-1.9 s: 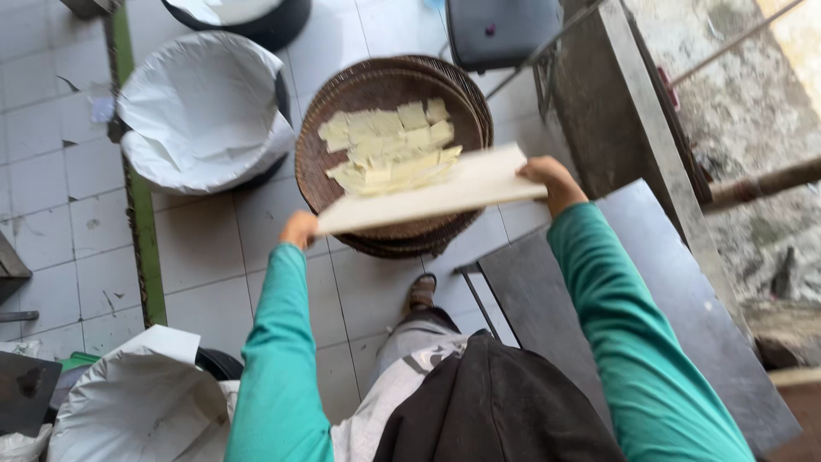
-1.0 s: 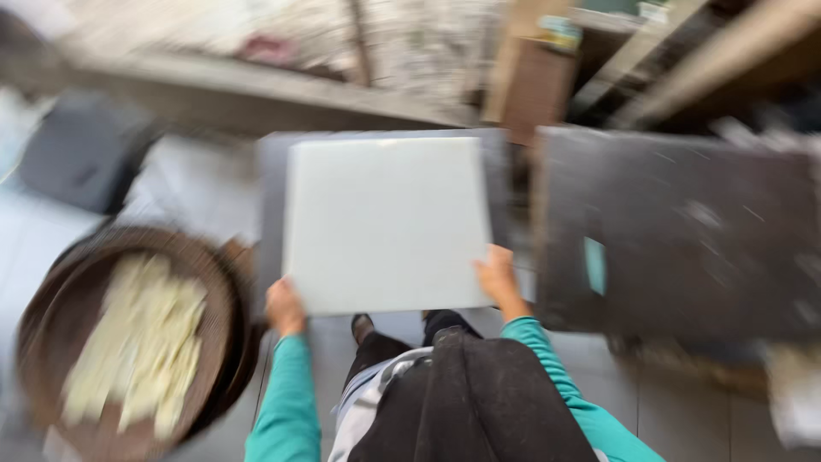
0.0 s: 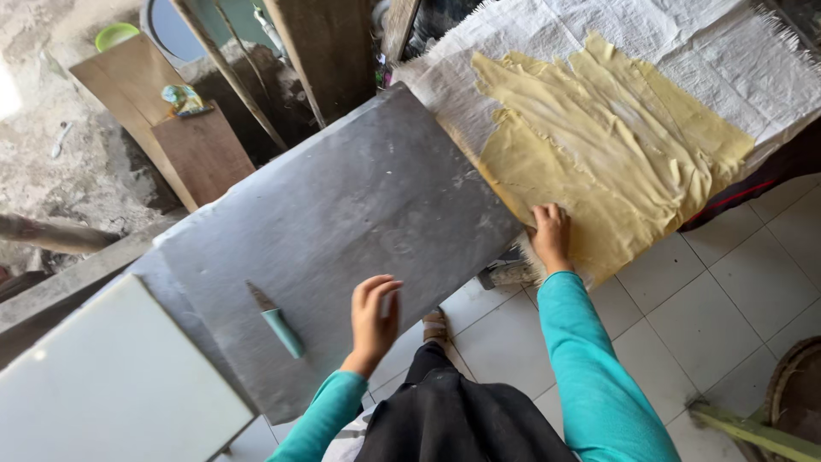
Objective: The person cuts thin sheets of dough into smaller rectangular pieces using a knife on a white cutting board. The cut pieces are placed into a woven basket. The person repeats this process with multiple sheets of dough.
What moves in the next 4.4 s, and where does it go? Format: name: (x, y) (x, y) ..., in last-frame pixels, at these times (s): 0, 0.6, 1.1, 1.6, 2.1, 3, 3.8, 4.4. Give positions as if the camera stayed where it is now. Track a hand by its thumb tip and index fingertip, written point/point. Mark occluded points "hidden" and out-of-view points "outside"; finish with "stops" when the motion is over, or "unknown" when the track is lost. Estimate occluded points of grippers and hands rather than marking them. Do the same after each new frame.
long thin dough sheet: (545, 205) (561, 182) (553, 172) (577, 189) (552, 197) (578, 205) (365, 275) (72, 433)
left hand: (394, 294)/(396, 285) (561, 182)/(561, 192) (528, 151)/(530, 157) (493, 154)/(499, 155) (510, 167)/(515, 166) (560, 176)/(566, 172) (225, 263)/(237, 237) outside
right hand: (530, 223)/(535, 210) (599, 175)/(597, 177) (542, 175)/(546, 161) (653, 192)/(640, 180) (624, 173)/(655, 168) (594, 250)/(602, 228) (452, 309)/(448, 298) (116, 354)/(103, 358)

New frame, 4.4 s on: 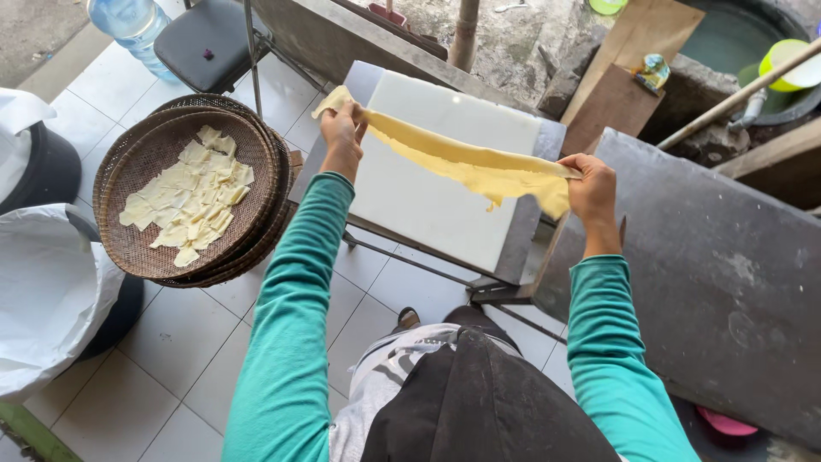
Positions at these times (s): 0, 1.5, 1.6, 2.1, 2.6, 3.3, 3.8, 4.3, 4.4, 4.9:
knife with teal handle: (623, 234) (415, 126) (416, 134) (441, 174) (434, 157) (408, 183) (429, 186) (454, 167) (449, 166) (388, 151)
long thin dough sheet: (455, 160) (450, 102) stops
small dough end piece: hidden (385, 132) (385, 132) (404, 138) (415, 168) (428, 175) (428, 175) (427, 178) (425, 178) (376, 176)
left hand: (349, 99)/(346, 97) (394, 143)/(406, 121) (405, 148)/(410, 126) (400, 144)/(400, 141) (394, 164)/(394, 146) (397, 172)/(404, 154) (419, 179)/(428, 160) (415, 169)/(410, 162) (415, 168)/(411, 158) (376, 168)/(379, 159)
right hand: (567, 171)/(562, 164) (413, 139)/(422, 124) (411, 152)/(423, 135) (430, 182)/(443, 175) (433, 170)/(441, 162) (404, 202)/(413, 179) (422, 203)/(434, 182) (441, 175)/(451, 175) (436, 173)/(445, 175) (381, 165)/(389, 162)

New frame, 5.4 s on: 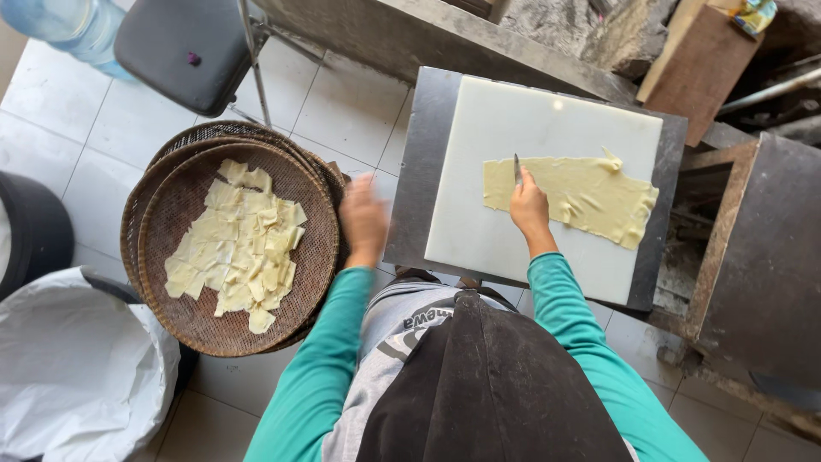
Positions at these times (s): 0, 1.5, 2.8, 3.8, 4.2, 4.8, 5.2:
knife with teal handle: (520, 181) (483, 192) (485, 218) (543, 205) (580, 191) (599, 223) (639, 297)
left hand: (381, 206)/(369, 182) (448, 207)/(453, 167) (471, 197)/(471, 167) (527, 210)/(528, 180) (553, 212)/(557, 181) (579, 219)/(589, 191) (546, 208)/(537, 180)
right hand: (515, 184)/(518, 170) (494, 194)/(464, 186) (479, 237)/(489, 209) (534, 227)/(546, 201) (573, 208)/(582, 187) (587, 237)/(603, 218) (624, 289)/(640, 284)

